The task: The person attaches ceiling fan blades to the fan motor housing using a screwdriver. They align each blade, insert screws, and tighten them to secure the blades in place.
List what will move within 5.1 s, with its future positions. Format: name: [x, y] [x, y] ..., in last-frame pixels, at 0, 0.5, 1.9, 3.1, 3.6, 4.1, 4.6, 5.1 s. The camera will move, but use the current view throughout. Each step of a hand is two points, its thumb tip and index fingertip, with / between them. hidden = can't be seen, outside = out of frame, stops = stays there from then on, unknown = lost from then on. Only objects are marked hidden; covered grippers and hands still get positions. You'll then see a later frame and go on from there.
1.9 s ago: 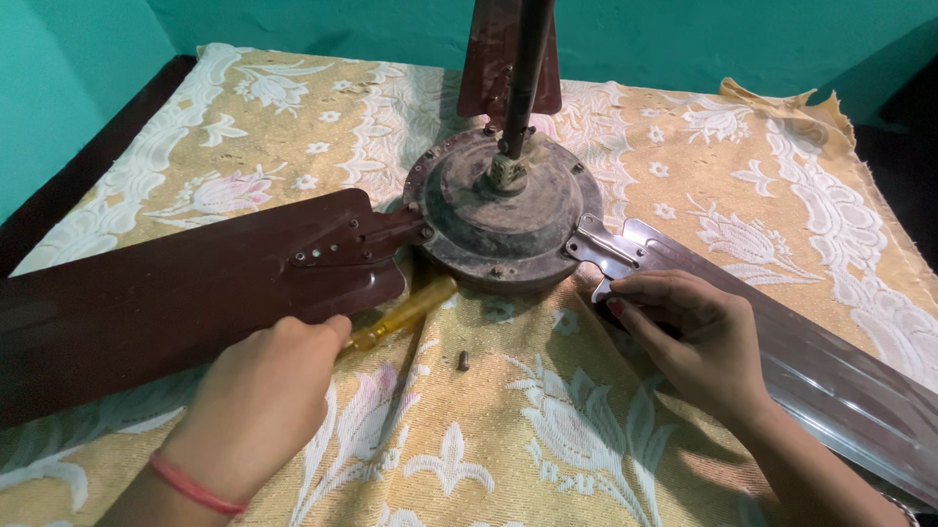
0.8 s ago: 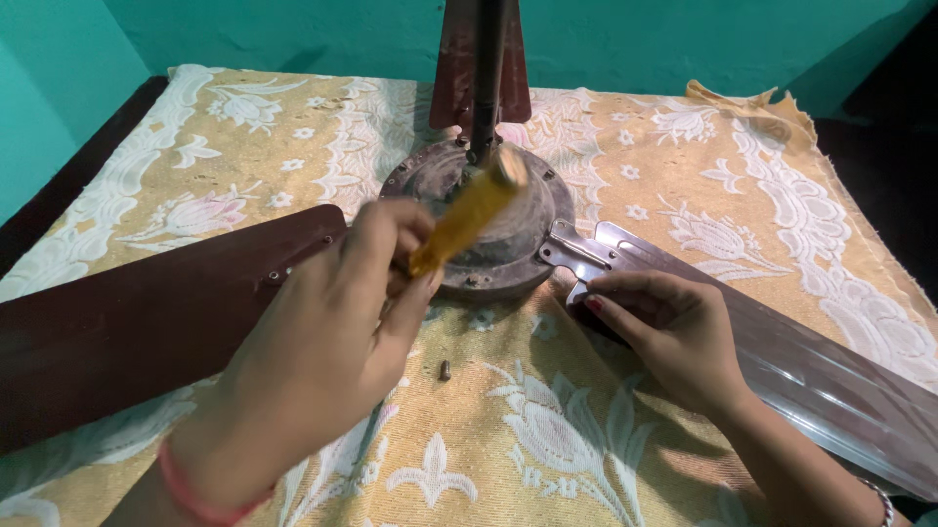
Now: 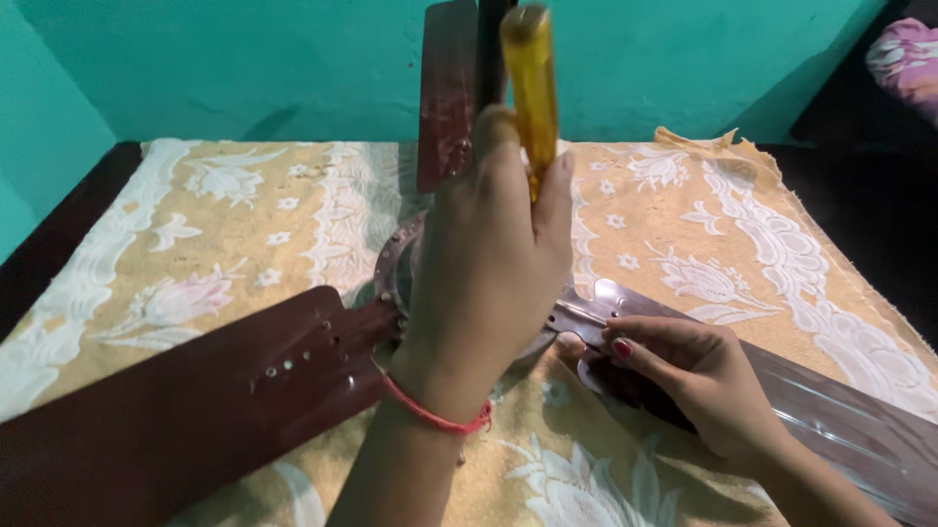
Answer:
yellow-handled screwdriver: [536, 187] [660, 363] [648, 439] [644, 431] [650, 432] [649, 434] [637, 436] [545, 336]
glossy brown fan blade: [784, 416] [772, 421] [804, 422] [805, 414] [798, 408] [796, 415] [798, 440] [799, 440]
left hand: [564, 157]/[519, 125] [671, 387]/[666, 375] [674, 439]/[654, 400] [661, 421]/[648, 394] [670, 424]/[648, 417] [663, 429]/[644, 412] [664, 447]/[646, 434] [555, 333]/[555, 313]
right hand: [628, 350]/[608, 329] [650, 294]/[640, 284] [665, 306]/[655, 283] [604, 302]/[593, 283] [576, 298]/[569, 289] [589, 305]/[567, 293] [587, 307]/[566, 295] [588, 322]/[570, 301]

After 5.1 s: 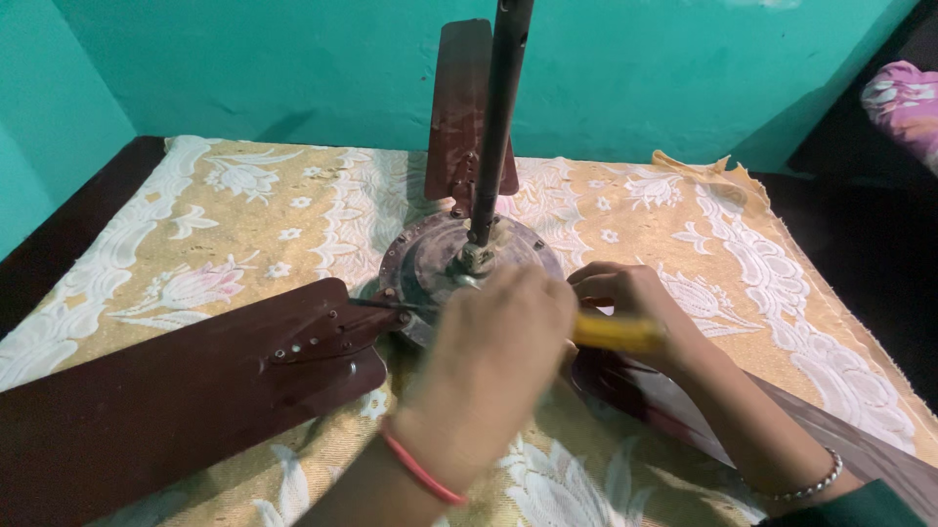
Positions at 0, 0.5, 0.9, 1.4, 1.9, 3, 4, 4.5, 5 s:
yellow-handled screwdriver: [535, 324] [483, 241] [500, 218] [558, 187] [567, 199] [583, 192] [590, 183] [615, 189] [603, 191]
left hand: [545, 322]/[546, 302] [556, 222]/[500, 200] [536, 206]/[491, 176] [595, 166]/[556, 165] [606, 177]/[563, 187] [617, 158]/[602, 39] [618, 155]/[622, 28] [677, 155]/[704, 51] [656, 156]/[673, 65]
right hand: [577, 317]/[561, 296] [563, 300]/[551, 281] [563, 298]/[556, 280] [561, 299]/[554, 288] [559, 300]/[553, 289] [559, 299]/[553, 290] [552, 293]/[547, 281] [553, 294]/[549, 282] [553, 302]/[545, 281]

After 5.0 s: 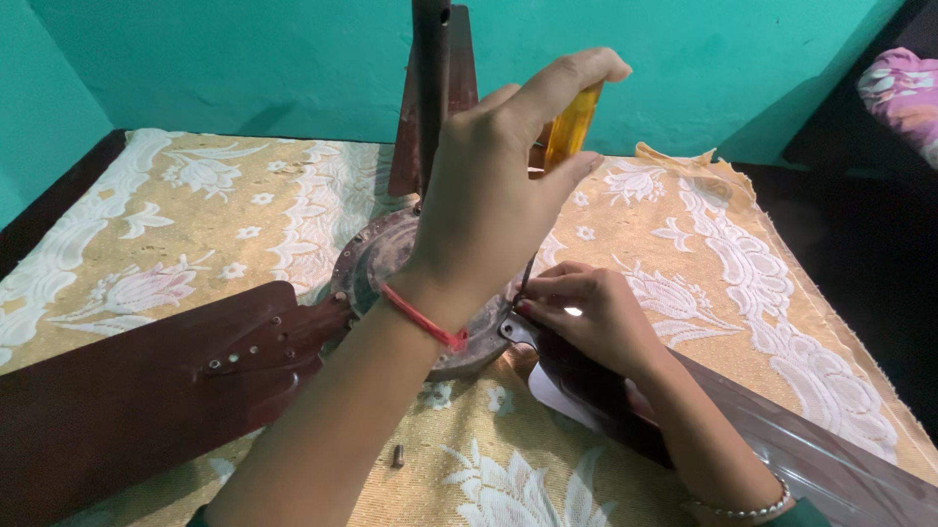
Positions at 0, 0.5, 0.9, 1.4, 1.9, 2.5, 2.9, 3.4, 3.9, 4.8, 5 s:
glossy brown fan blade: [743, 439] [742, 438] [744, 437] [742, 438] [758, 440] [762, 449] [762, 452] [759, 450] [755, 453] [756, 440] [755, 441]
left hand: [608, 159]/[614, 63] [600, 158]/[602, 59] [568, 127]/[571, 29] [598, 131]/[602, 38] [627, 102]/[616, 46] [621, 101]/[586, 72] [605, 90]/[577, 71] [605, 98]/[571, 71] [604, 112]/[574, 81] [605, 108]/[578, 78] [606, 95]/[582, 63]
right hand: [522, 309]/[515, 288] [524, 308]/[517, 287] [522, 305]/[520, 291] [523, 304]/[517, 287] [525, 303]/[521, 287] [524, 304]/[522, 289] [523, 305]/[519, 289] [525, 306]/[522, 293] [576, 435]/[595, 313] [655, 472]/[608, 327] [649, 473]/[605, 329]

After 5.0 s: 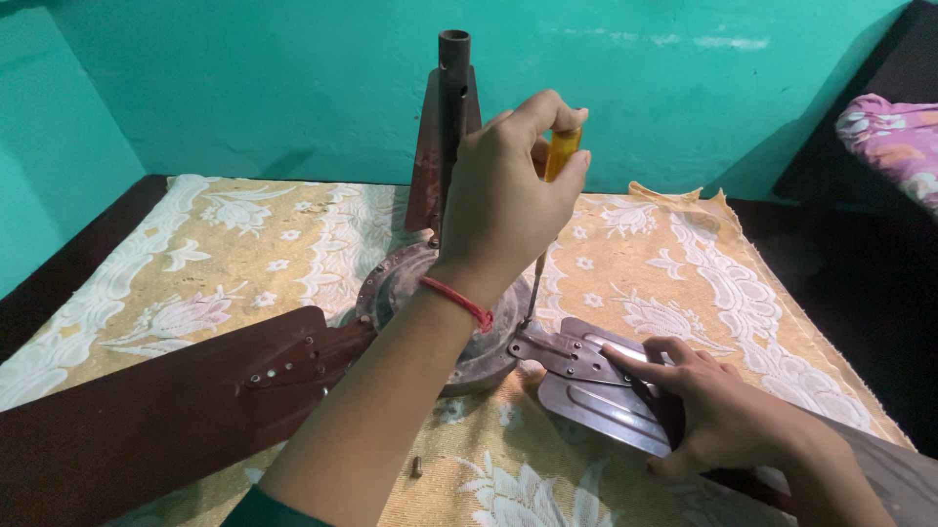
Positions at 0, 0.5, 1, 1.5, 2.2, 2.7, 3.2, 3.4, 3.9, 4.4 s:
left hand: [592, 147]/[572, 123] [598, 144]/[581, 117] [608, 152]/[582, 129] [611, 155]/[592, 140] [589, 140]/[585, 117] [589, 148]/[579, 117] [584, 160]/[592, 120] [603, 148]/[585, 123] [610, 151]/[579, 133] [590, 139]/[580, 124]

